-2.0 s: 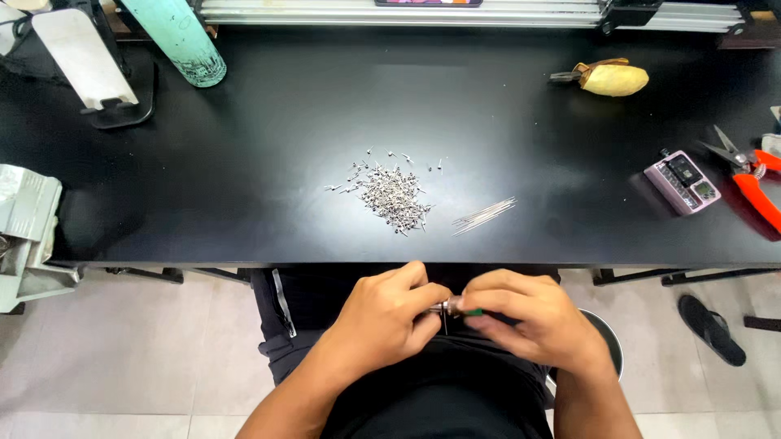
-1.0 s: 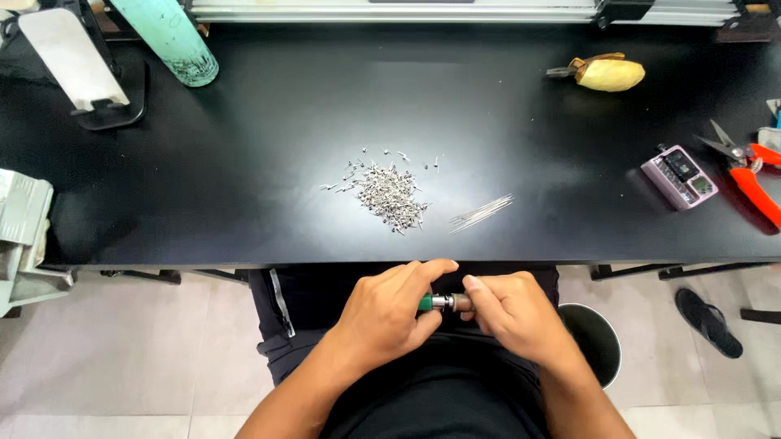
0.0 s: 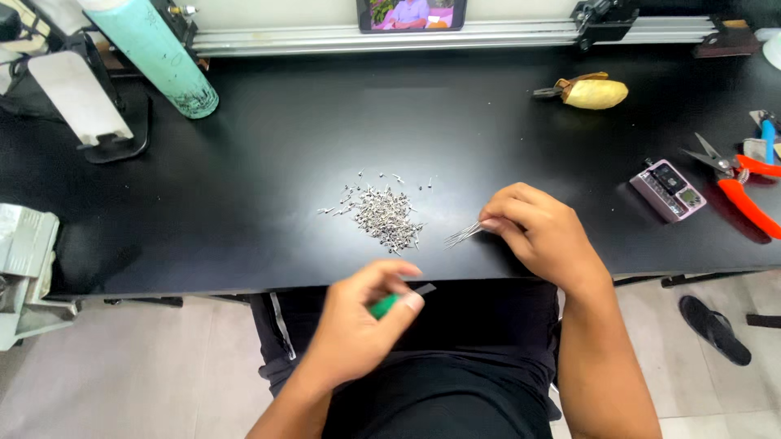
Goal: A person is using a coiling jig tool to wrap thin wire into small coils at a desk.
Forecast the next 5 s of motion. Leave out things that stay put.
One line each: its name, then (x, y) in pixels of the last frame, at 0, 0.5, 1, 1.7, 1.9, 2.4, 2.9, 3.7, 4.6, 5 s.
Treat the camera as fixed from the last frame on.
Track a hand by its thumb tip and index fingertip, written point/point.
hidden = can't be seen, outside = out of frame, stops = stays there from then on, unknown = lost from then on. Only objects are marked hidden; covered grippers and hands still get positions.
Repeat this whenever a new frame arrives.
green-handled coiling mandrel with thin metal rod: (393, 302) (433, 332) (433, 333) (434, 339) (433, 340) (424, 321) (425, 331) (430, 326) (421, 320) (358, 241)
green-handled winding tool with brass head: hidden hidden hidden hidden hidden (475, 318) (459, 331) (456, 321) (466, 316) hidden
thin silver wire: hidden (459, 325) (457, 326) (457, 333) (456, 333) (433, 295) (446, 330) (439, 334) (437, 318) hidden
left hand: (413, 299)/(418, 276) (454, 341)/(463, 323) (450, 340)/(461, 326) (446, 349)/(463, 337) (443, 352)/(460, 339) (437, 332)/(438, 308) (438, 341)/(448, 325) (424, 325)/(433, 317) (428, 337)/(439, 268) (381, 237)/(364, 206)
right hand: (489, 217)/(486, 223) (473, 298)/(469, 309) (463, 303)/(464, 311) (469, 318)/(463, 323) (465, 311)/(460, 320) (479, 331)/(475, 317) (474, 345)/(463, 331) (468, 317)/(456, 304) (472, 324)/(462, 306) (500, 217)/(493, 206)

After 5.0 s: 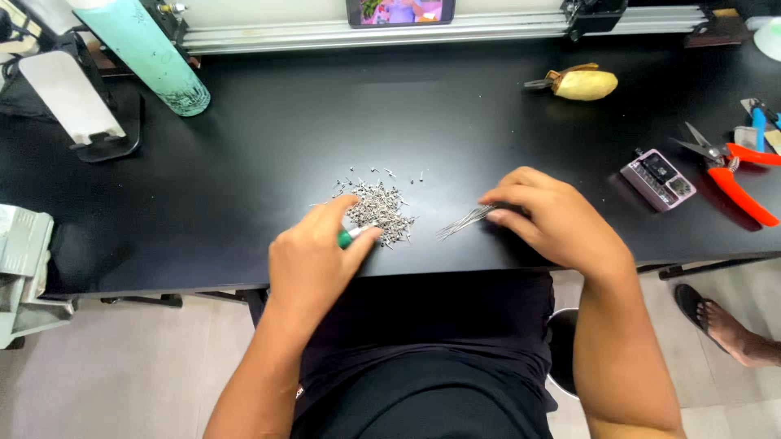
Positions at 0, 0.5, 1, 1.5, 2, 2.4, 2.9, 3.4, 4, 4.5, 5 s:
green-handled coiling mandrel with thin metal rod: (350, 237) (411, 305) (427, 325) (421, 311) (426, 322) (419, 317) (424, 319) (423, 315) (343, 238) (421, 309) (425, 321)
green-handled winding tool with brass head: hidden hidden hidden (468, 303) (463, 320) (451, 316) (456, 316) (454, 312) hidden hidden hidden
thin silver wire: hidden hidden (452, 319) (432, 284) (444, 301) (435, 324) (442, 316) (439, 311) hidden hidden hidden
thin silver wire: hidden hidden hidden hidden hidden hidden hidden hidden hidden (462, 287) (452, 310)
left hand: (373, 233)/(356, 202) (432, 309)/(439, 289) (447, 332)/(458, 318) (434, 320)/(438, 296) (435, 330)/(433, 299) (424, 321)/(443, 281) (423, 319)/(446, 290) (426, 323)/(437, 283) (367, 231)/(330, 189) (437, 312)/(447, 291) (444, 328)/(457, 313)
right hand: (491, 211)/(484, 200) (493, 217)/(490, 227) (465, 293)/(463, 303) (473, 318)/(473, 307) (475, 295)/(488, 331) (457, 323)/(451, 306) (462, 294)/(461, 329) (463, 298)/(459, 328) (486, 226)/(482, 215) (478, 262)/(475, 268) (465, 279)/(463, 291)

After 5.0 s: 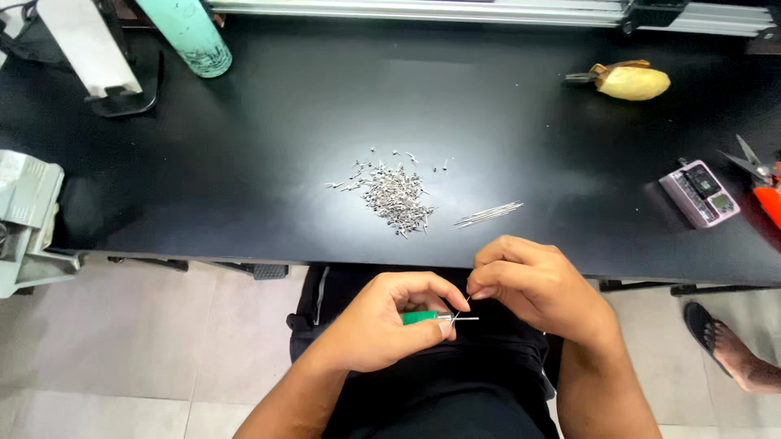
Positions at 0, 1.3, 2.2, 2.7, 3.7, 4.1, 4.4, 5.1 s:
green-handled coiling mandrel with thin metal rod: (432, 317) (387, 239) (420, 312) (423, 315) (388, 257) (443, 307) (442, 308) (436, 305)
green-handled winding tool with brass head: hidden (420, 241) (451, 312) (458, 314) hidden hidden (513, 268) (469, 303)
thin silver wire: (461, 309) (409, 241) (437, 322) (442, 311) hidden hidden hidden hidden
thin silver wire: hidden hidden hidden hidden hidden (473, 304) (473, 283) (457, 288)
left hand: (451, 326)/(466, 312) (390, 253)/(406, 233) (422, 314)/(441, 306) (424, 322)/(448, 282) (421, 256)/(420, 226) (458, 316)/(473, 293) (456, 318)/(471, 304) (447, 317)/(459, 292)
right hand: (478, 278)/(475, 290) (427, 258)/(422, 240) (456, 329)/(449, 309) (467, 300)/(464, 321) (510, 199)/(510, 206) (495, 276)/(486, 286) (499, 278)/(480, 265) (491, 323)/(481, 330)

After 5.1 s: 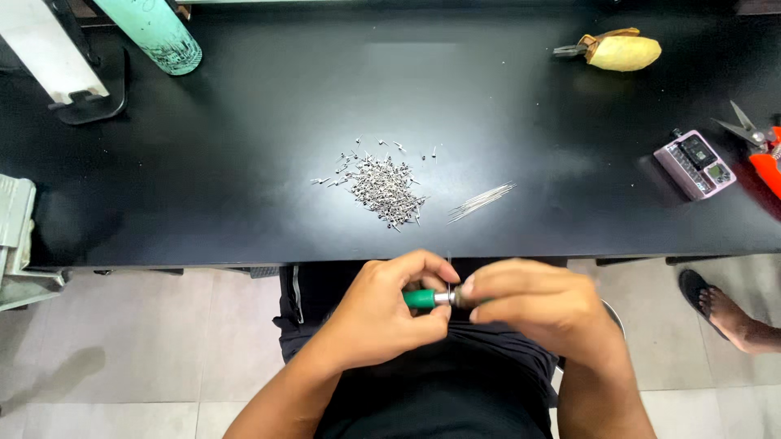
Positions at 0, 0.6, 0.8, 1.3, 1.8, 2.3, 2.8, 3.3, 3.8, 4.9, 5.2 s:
green-handled coiling mandrel with thin metal rod: (431, 299) (428, 308) (432, 302) (435, 304) (430, 301) (359, 221) (392, 276) (424, 290) (430, 305) (430, 308) (435, 310)
green-handled winding tool with brass head: (464, 296) (458, 306) (464, 300) (463, 300) (464, 299) (546, 200) hidden hidden hidden (465, 307) (462, 307)
thin silver wire: (450, 280) (444, 320) (448, 300) (447, 307) (450, 296) hidden hidden hidden hidden hidden hidden
thin silver wire: hidden hidden hidden hidden hidden hidden hidden hidden (461, 300) (452, 333) (443, 316)
left hand: (442, 311)/(453, 284) (431, 311)/(440, 303) (431, 304)/(457, 280) (432, 305)/(445, 298) (432, 305)/(451, 269) (384, 222)/(372, 187) (418, 275)/(420, 261) (447, 295)/(457, 283) (450, 312)/(459, 292) (439, 318)/(438, 292) (428, 311)/(446, 300)
right hand: (486, 316)/(477, 322) (474, 320)/(462, 304) (476, 280)/(479, 318) (478, 289)/(462, 291) (470, 292)/(462, 311) (525, 206)/(514, 183) (496, 196)/(497, 189) (504, 188)/(498, 195) (475, 274)/(475, 283) (474, 313)/(473, 295) (476, 288)/(463, 297)

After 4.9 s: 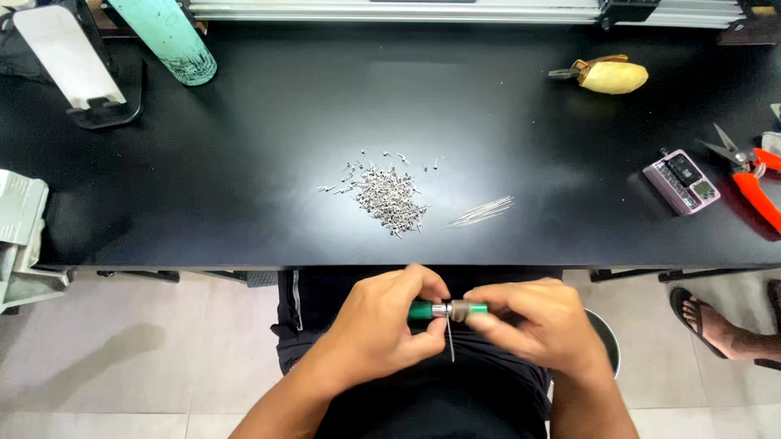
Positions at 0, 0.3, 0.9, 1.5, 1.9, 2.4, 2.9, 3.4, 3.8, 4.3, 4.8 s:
green-handled coiling mandrel with thin metal rod: (430, 311) (435, 314) (428, 312) (430, 308) (422, 294) (348, 232) (414, 302) (431, 304) (435, 317) (431, 302) (430, 310)
green-handled winding tool with brass head: (464, 311) (460, 312) (456, 311) (463, 309) (507, 273) hidden hidden hidden hidden (486, 300) (464, 310)
thin silver wire: (450, 337) (442, 320) (442, 323) (447, 309) (441, 289) hidden hidden hidden hidden hidden hidden
thin silver wire: hidden hidden hidden hidden hidden hidden hidden (477, 256) (461, 309) (443, 277) (450, 309)
left hand: (438, 322)/(437, 296) (428, 315)/(445, 304) (429, 314)/(448, 299) (430, 309)/(451, 277) (436, 305)/(442, 244) (380, 229)/(364, 194) (440, 302)/(445, 288) (449, 309)/(462, 293) (455, 326)/(466, 311) (443, 313)/(446, 291) (440, 322)/(448, 302)
right hand: (472, 317)/(471, 300) (474, 293)/(462, 302) (467, 320)/(457, 308) (468, 284)/(467, 327) (506, 284)/(494, 258) (492, 203)/(492, 201) (498, 204)/(496, 204) (501, 234)/(501, 244) (476, 282)/(471, 291) (487, 315)/(485, 298) (473, 323)/(465, 310)

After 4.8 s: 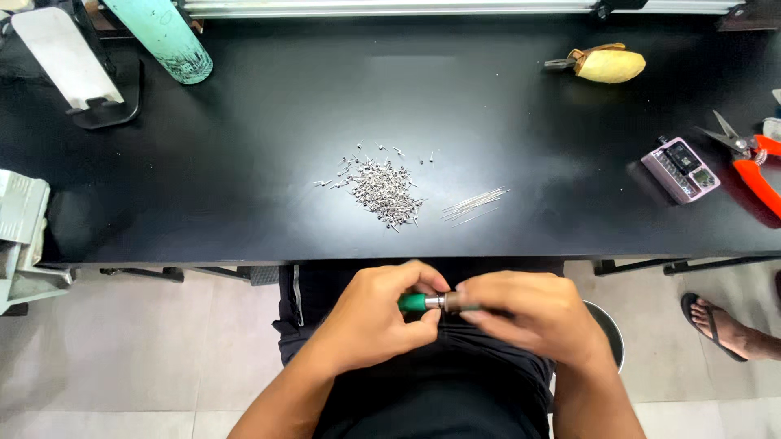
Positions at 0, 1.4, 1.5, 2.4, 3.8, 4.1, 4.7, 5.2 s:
green-handled coiling mandrel with thin metal rod: (423, 302) (429, 298) (430, 299) (349, 220) (428, 288) (429, 296) stops
green-handled winding tool with brass head: (456, 301) (461, 300) (463, 302) hidden (477, 285) (461, 297) stops
thin silver wire: hidden hidden hidden hidden (441, 261) (448, 295) (444, 309) (445, 295)
left hand: (433, 314)/(441, 294) (427, 304)/(449, 272) (428, 302)/(448, 272) (382, 215)/(365, 190) (440, 298)/(445, 276) (438, 307)/(451, 289) (429, 296)/(451, 263) (428, 293)/(453, 267)
right hand: (466, 314)/(457, 301) (473, 288)/(472, 308) (470, 280)/(471, 326) (485, 194)/(485, 194) (482, 298)/(483, 287) (481, 311)/(470, 302) (470, 299)/(467, 286) (473, 274)/(471, 314)

